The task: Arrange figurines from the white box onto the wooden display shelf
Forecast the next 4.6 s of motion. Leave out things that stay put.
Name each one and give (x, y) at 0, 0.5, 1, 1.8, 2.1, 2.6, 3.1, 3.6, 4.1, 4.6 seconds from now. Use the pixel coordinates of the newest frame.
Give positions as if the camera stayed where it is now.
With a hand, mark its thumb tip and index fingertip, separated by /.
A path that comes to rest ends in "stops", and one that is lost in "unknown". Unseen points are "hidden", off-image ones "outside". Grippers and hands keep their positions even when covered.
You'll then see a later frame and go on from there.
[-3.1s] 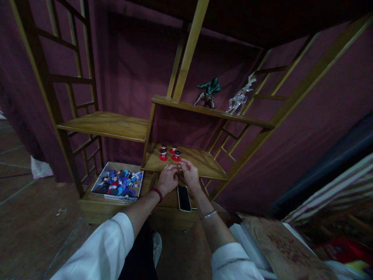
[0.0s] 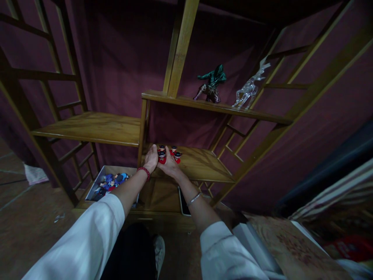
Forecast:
right hand: (156, 165)/(167, 147) (157, 164)/(167, 146) (160, 163)/(171, 147) (162, 164)/(171, 150) (166, 167)/(170, 155) (166, 174)/(163, 167) (160, 186)/(155, 179) (147, 196)/(145, 187) (134, 198)/(131, 192) (129, 198)/(125, 193)

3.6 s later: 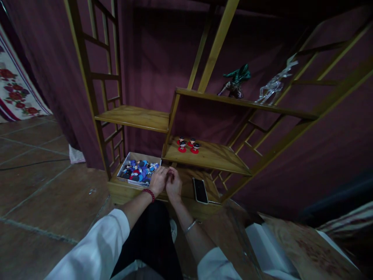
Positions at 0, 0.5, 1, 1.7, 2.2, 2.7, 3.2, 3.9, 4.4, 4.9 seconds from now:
left hand: (168, 175)/(171, 172) (156, 180)/(159, 177) (150, 179)/(151, 177) (145, 181)/(146, 181) (138, 177)/(138, 173) (132, 176)/(130, 169) (131, 173)/(129, 171) (132, 174)/(131, 173) (132, 173)/(132, 172) (135, 172)/(136, 172)
right hand: (171, 176)/(169, 169) (158, 179)/(155, 174) (152, 179)/(149, 175) (151, 180)/(146, 178) stops

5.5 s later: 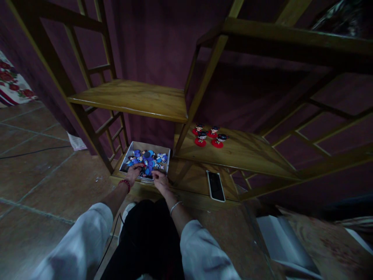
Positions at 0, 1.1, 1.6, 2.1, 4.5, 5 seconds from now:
left hand: (140, 169)/(144, 165) (145, 171)/(145, 168) (151, 171)/(149, 172) (152, 168)/(147, 173) (152, 170)/(152, 166) (155, 171)/(154, 172)

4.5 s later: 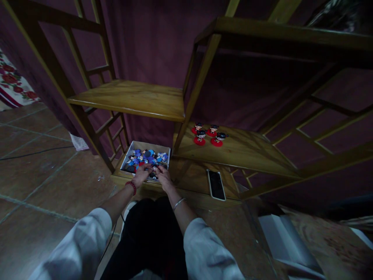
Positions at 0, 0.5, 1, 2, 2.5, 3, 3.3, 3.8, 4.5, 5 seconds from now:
small black-haired figurine in dark clothes: (153, 171) (155, 174) (155, 174) (155, 177) (155, 177) (157, 178) (157, 181) stops
left hand: (152, 169)/(152, 166) (155, 170)/(154, 171) (154, 172)/(153, 169) (154, 172)/(153, 174) (154, 172)/(152, 177) (155, 176)/(153, 175) (155, 178)/(153, 177) (156, 181)/(154, 178) (156, 180)/(154, 179) (155, 184)/(154, 180)

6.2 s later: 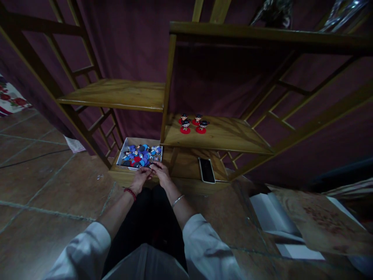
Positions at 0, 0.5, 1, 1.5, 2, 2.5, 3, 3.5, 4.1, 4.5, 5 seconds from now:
small black-haired figurine in dark clothes: (151, 170) (148, 165) (145, 163) (141, 162) (137, 160) (129, 159) stops
left hand: (153, 170)/(151, 171) (149, 165)/(148, 166) (147, 162)/(145, 164) (144, 161)/(141, 161) (140, 159)/(136, 160) (132, 156)/(129, 155) (133, 158)/(130, 156) unknown
right hand: (151, 165)/(152, 163) (149, 163)/(150, 160) (146, 161)/(147, 159) (144, 158)/(144, 157) (142, 157)/(142, 157) (142, 162)/(140, 160) (141, 162)/(137, 160) (139, 158)/(135, 158) (136, 158)/(133, 158) (134, 158)/(133, 158) (137, 158)/(135, 151)

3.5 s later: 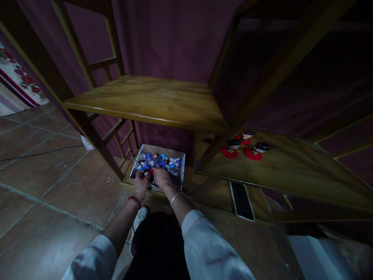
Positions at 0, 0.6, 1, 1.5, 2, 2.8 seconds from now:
small black-haired figurine in dark clothes: (145, 175) (145, 176) (145, 175) (146, 176) (148, 174) (155, 177)
round red figurine base: (152, 173) (153, 173) (153, 172) (153, 172) (162, 168) (167, 173)
right hand: (155, 173)/(151, 172) (152, 172)/(148, 172) (150, 172)/(149, 171) (154, 174)/(151, 164) (163, 168)/(164, 163) (173, 173)/(171, 170)

